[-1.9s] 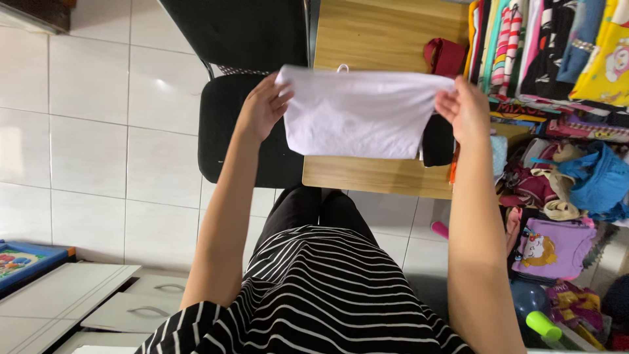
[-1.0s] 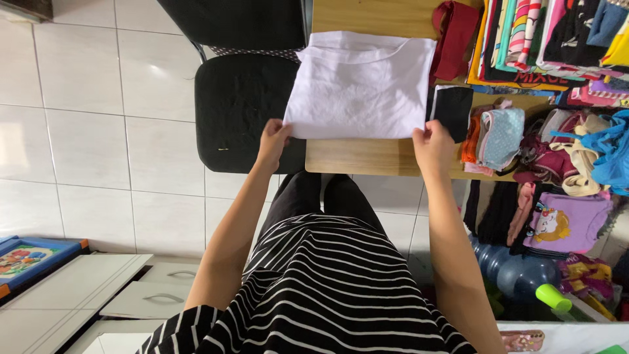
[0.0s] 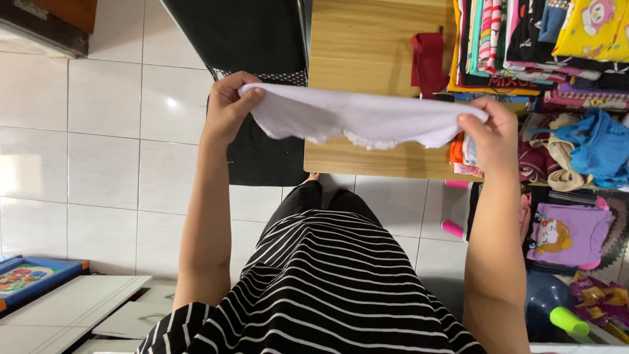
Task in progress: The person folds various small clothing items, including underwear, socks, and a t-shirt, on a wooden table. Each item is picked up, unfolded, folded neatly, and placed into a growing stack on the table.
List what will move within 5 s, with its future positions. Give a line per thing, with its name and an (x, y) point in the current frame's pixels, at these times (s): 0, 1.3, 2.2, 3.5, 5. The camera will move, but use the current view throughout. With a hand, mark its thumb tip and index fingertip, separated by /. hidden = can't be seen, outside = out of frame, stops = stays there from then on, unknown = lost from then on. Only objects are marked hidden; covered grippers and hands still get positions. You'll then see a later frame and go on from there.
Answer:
white garment: (359, 116) (349, 128) (351, 126) (353, 111) (376, 127)
dark red cloth with strap: (429, 63) (424, 63) (439, 40) (433, 65) (433, 65)
left hand: (263, 91)/(264, 91) (350, 133)/(356, 111) (359, 148)/(368, 113) (282, 125)/(287, 116) (368, 133)/(367, 106)
right hand: (459, 118)/(463, 116) (399, 111)/(407, 101) (417, 55)/(424, 40) (408, 132)/(406, 121) (385, 140)/(378, 123)

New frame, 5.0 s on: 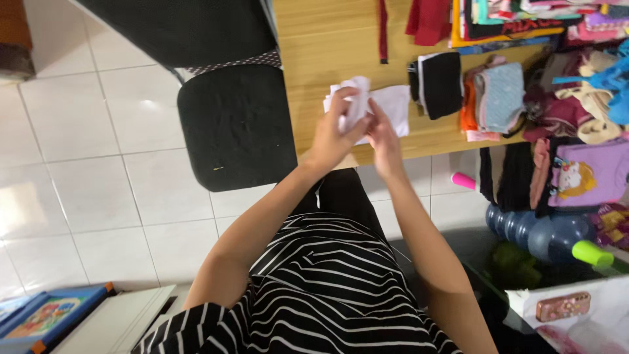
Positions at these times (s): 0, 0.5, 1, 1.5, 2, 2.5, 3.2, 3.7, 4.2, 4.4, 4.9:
white garment: (371, 110) (385, 115) (378, 119) (386, 134) (498, 161) (626, 202) outside outside outside outside outside
left hand: (363, 121)/(356, 90) (372, 133)/(383, 109) (363, 143)/(366, 113) (366, 139)/(368, 112) (461, 140)/(460, 129) (624, 195)/(615, 164) outside outside outside outside outside
right hand: (383, 124)/(373, 101) (403, 117)/(407, 101) (388, 122)/(417, 106) (403, 139)/(404, 118) (547, 199)/(571, 157) outside outside outside outside outside outside

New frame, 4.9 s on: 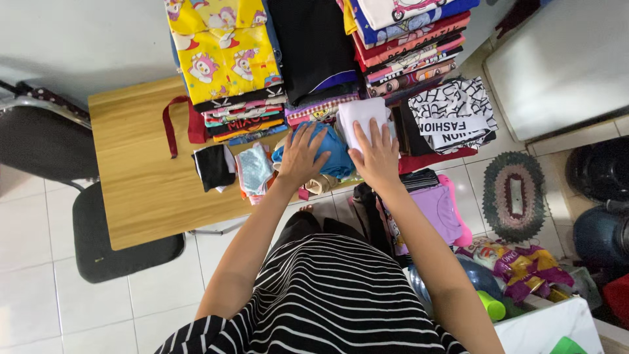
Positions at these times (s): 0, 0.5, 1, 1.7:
left hand: (329, 153)/(325, 126) (328, 157)/(319, 129) (279, 180)/(260, 154) (151, 274)/(112, 268)
right hand: (351, 151)/(357, 122) (343, 154)/(355, 121) (279, 180)/(279, 144) (153, 271)/(126, 246)

